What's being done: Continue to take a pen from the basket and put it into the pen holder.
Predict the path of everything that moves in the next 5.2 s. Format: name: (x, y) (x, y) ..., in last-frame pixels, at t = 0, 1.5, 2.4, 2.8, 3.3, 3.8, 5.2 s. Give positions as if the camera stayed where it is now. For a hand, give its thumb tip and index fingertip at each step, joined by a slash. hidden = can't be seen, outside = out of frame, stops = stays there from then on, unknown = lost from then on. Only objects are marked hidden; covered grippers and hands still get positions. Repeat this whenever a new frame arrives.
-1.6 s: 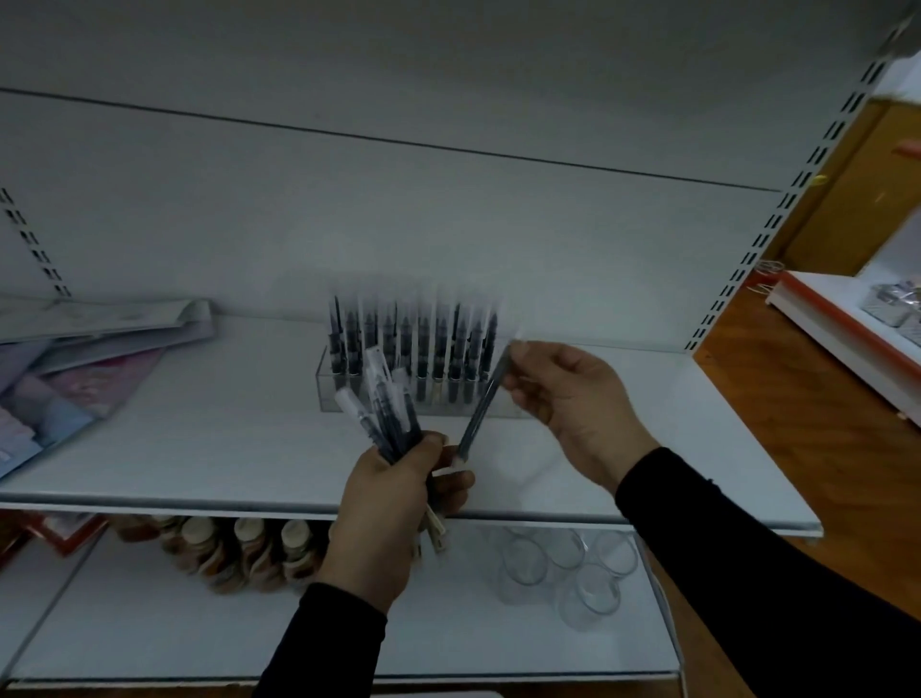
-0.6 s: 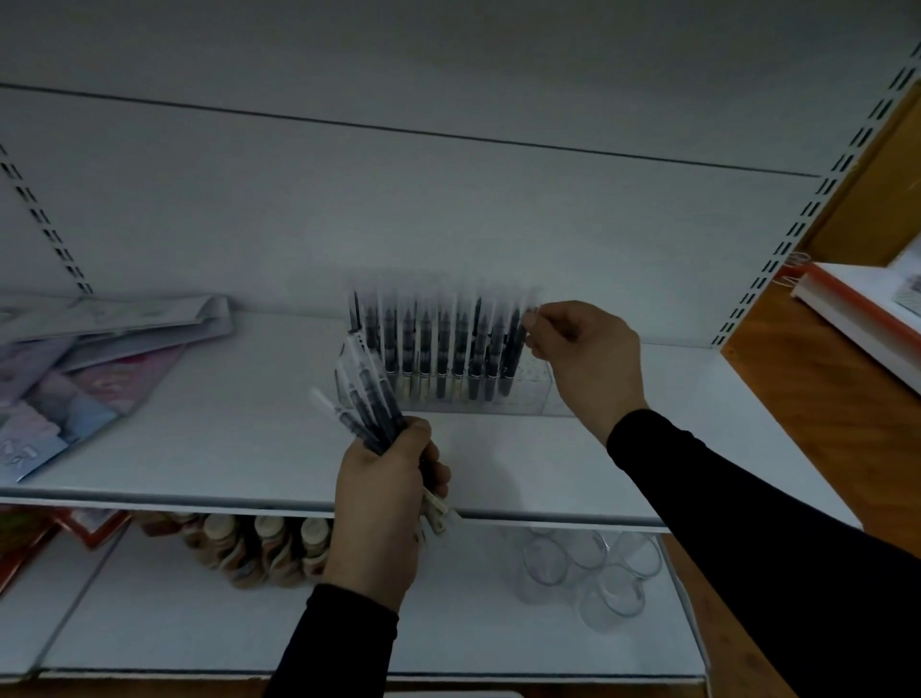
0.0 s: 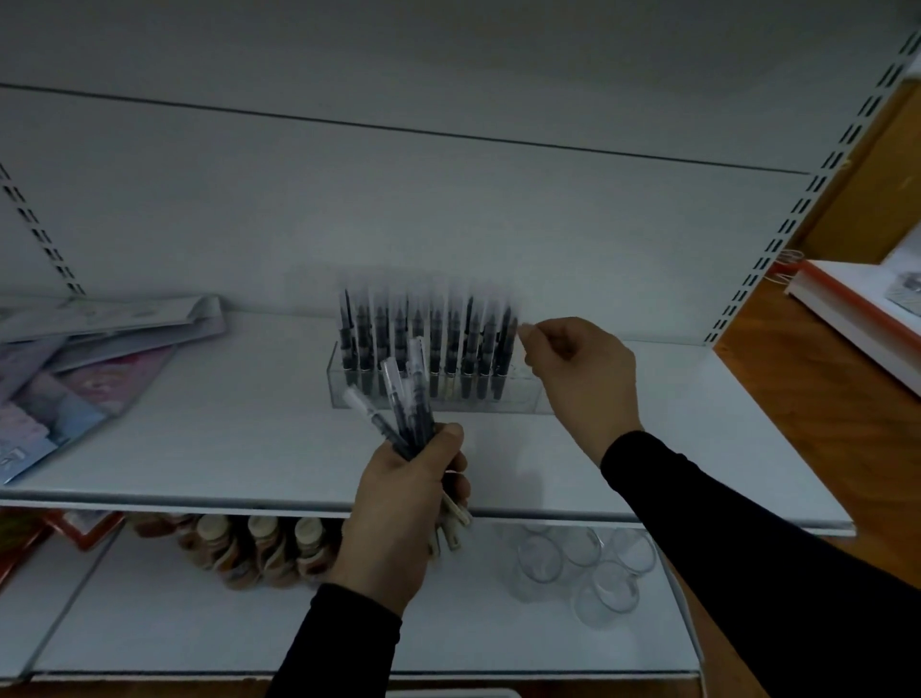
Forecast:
bunch of black pens: (417, 443) (437, 442) (433, 444) (438, 448) (466, 453) (496, 460) (424, 445)
black pen with clear cap: hidden (572, 303) (526, 316) (521, 326) (521, 327) (521, 327) hidden
black pen with clear cap: hidden hidden hidden hidden hidden (516, 450) (527, 326)
left hand: (454, 425)/(455, 446) (469, 417)/(470, 440) (461, 428)/(461, 436) (470, 435)/(467, 442) (495, 443)/(497, 447) (516, 446)/(537, 435) (451, 432)/(459, 435)
right hand: (528, 324)/(527, 343) (589, 281)/(584, 273) (534, 294)/(525, 297) (531, 308)/(519, 318) (545, 319)/(539, 323) (510, 419)/(504, 437) (540, 303)/(532, 308)

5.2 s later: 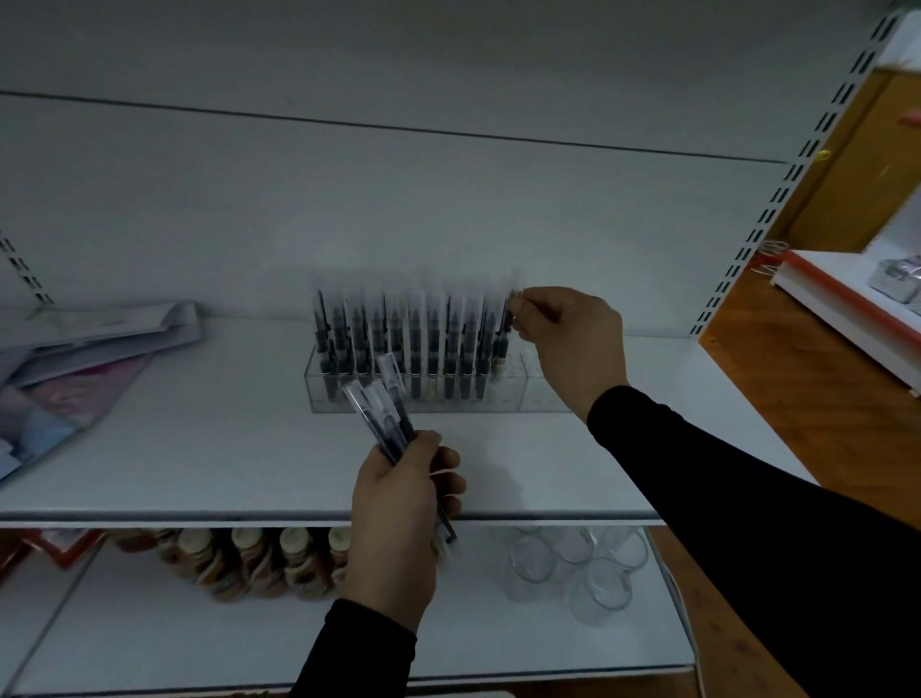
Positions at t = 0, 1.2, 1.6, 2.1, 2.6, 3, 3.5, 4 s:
bunch of black pens: (403, 449) (466, 471) (439, 470) (430, 465) (429, 459) (431, 457) (448, 462) (444, 462)
black pen with clear cap: hidden (500, 418) (551, 328) (533, 313) (508, 335) (505, 344) stops
left hand: (431, 434)/(439, 437) (498, 456)/(504, 462) (471, 453)/(474, 464) (454, 445)/(464, 444) (442, 443)/(459, 432) (444, 435)/(459, 422) (470, 452)/(477, 436) (466, 442)/(482, 435)
right hand: (519, 300)/(511, 305) (511, 380)/(505, 396) (585, 287)/(575, 293) (557, 277)/(547, 281) (524, 302)/(514, 310) (521, 313)/(513, 329) (489, 373)/(488, 408) (511, 367)/(503, 382)

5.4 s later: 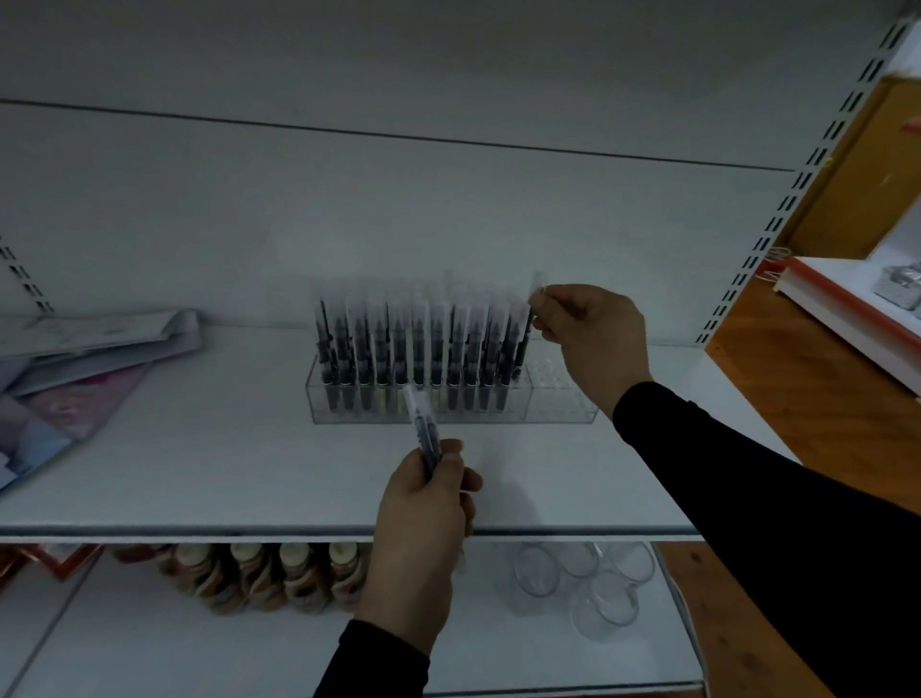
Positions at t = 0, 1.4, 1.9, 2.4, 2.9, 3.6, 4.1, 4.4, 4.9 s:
bunch of black pens: (433, 463) (485, 472) hidden hidden hidden hidden hidden hidden hidden
black pen with clear cap: hidden (497, 455) (560, 362) (548, 323) (527, 346) (528, 349) hidden hidden hidden
black pen with clear cap: hidden hidden (454, 460) (435, 455) (433, 455) (454, 457) (507, 464) (568, 429) (575, 339)
left hand: (449, 451)/(465, 441) (510, 458)/(526, 453) (471, 458)/(488, 463) (454, 456)/(470, 460) (452, 454)/(469, 458) (471, 450)/(490, 452) (521, 462)/(541, 471) (540, 466)/(497, 420) (483, 485)/(430, 483)
right hand: (539, 291)/(536, 295) (495, 419)/(486, 433) (593, 319)/(580, 326) (573, 284)/(559, 285) (541, 318)/(551, 353) (504, 385)/(503, 423) (497, 420)/(498, 445) (572, 370)/(561, 399) (599, 306)/(586, 310)

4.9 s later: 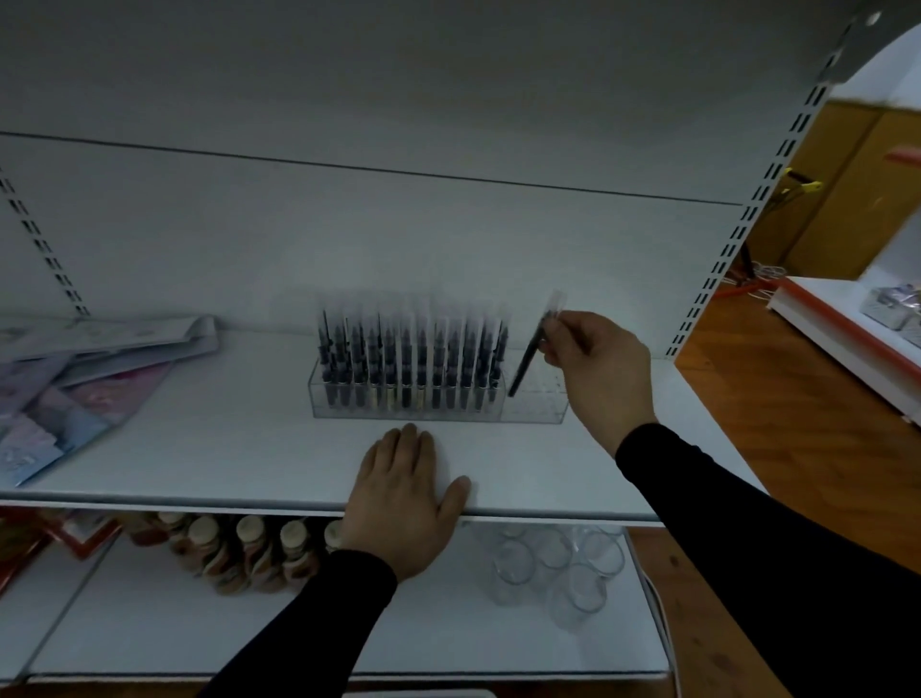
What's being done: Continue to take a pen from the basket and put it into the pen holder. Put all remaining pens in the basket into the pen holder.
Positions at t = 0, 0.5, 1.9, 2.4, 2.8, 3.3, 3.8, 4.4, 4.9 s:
black pen with clear cap: (532, 347) (517, 336) (498, 374) hidden hidden hidden hidden hidden hidden
left hand: (457, 472)/(414, 472) (456, 473)/(412, 463) (427, 538)/(410, 516) outside/(381, 674) outside outside outside outside outside
right hand: (555, 320)/(544, 323) (541, 311)/(530, 311) (508, 503)/(511, 465) outside/(470, 662) outside outside outside outside outside

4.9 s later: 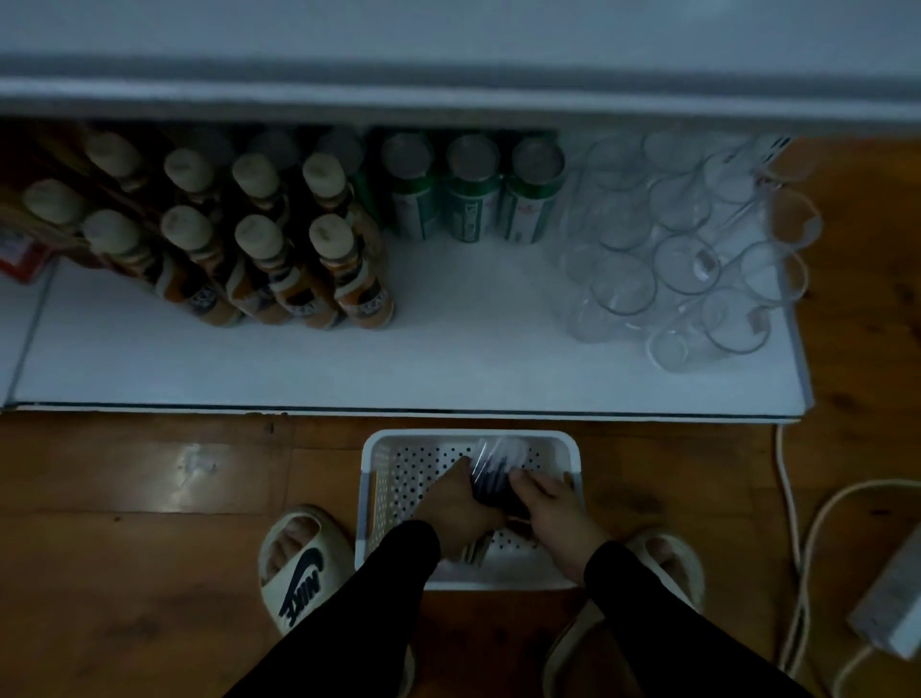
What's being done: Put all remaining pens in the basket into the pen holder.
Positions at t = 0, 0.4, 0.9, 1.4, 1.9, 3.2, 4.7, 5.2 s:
large bunch of black pens: (492, 489) (502, 453) (518, 106) hidden hidden hidden hidden outside
left hand: (510, 519)/(501, 487) (556, 501)/(538, 439) (658, 135)/(589, 74) unknown
right hand: (511, 471)/(497, 478) (540, 433)/(519, 435) outside unknown

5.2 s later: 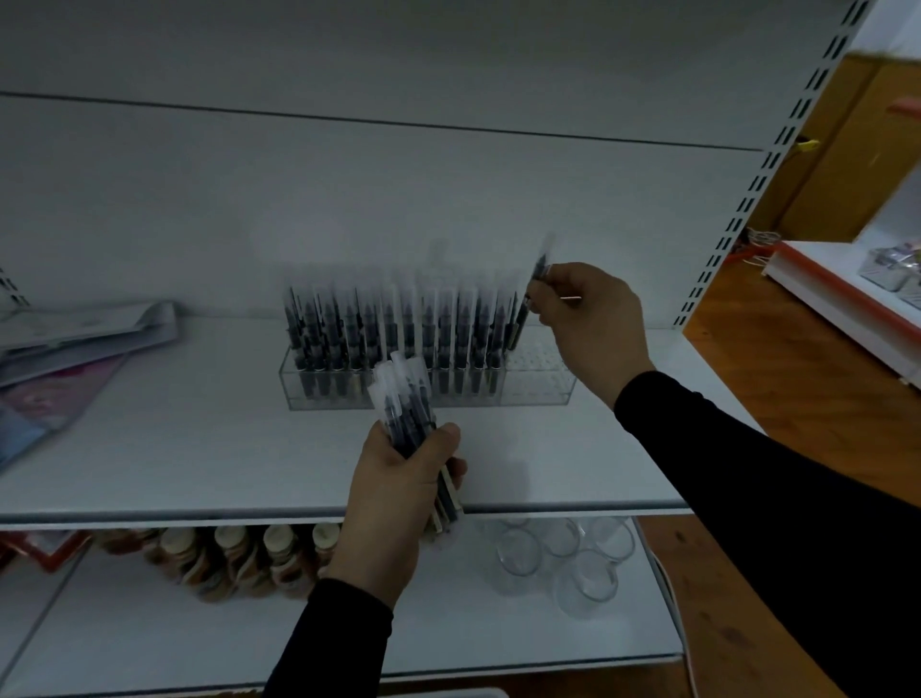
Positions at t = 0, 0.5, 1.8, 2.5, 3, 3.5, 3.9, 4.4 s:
large bunch of black pens: (414, 438) (414, 435) (420, 445) (416, 441) (418, 440) (432, 445) (430, 445) (421, 443)
black pen with clear cap: (530, 296) (517, 324) (509, 329) hidden hidden hidden hidden hidden
black pen with clear cap: hidden hidden (503, 375) (529, 311) (518, 341) (512, 342) hidden hidden
black pen with clear cap: hidden hidden hidden hidden hidden (454, 433) (479, 424) (573, 302)
left hand: (450, 421)/(440, 420) (448, 421)/(438, 421) (450, 435)/(446, 427) (443, 431)/(438, 430) (448, 432)/(443, 428) (464, 437)/(460, 422) (463, 434)/(459, 429) (450, 431)/(450, 430)
right hand: (539, 279)/(537, 278) (524, 316)/(522, 315) (521, 335)/(511, 352) (539, 286)/(534, 299) (525, 324)/(536, 348) (461, 392)/(461, 413) (485, 383)/(481, 397) (601, 270)/(588, 278)

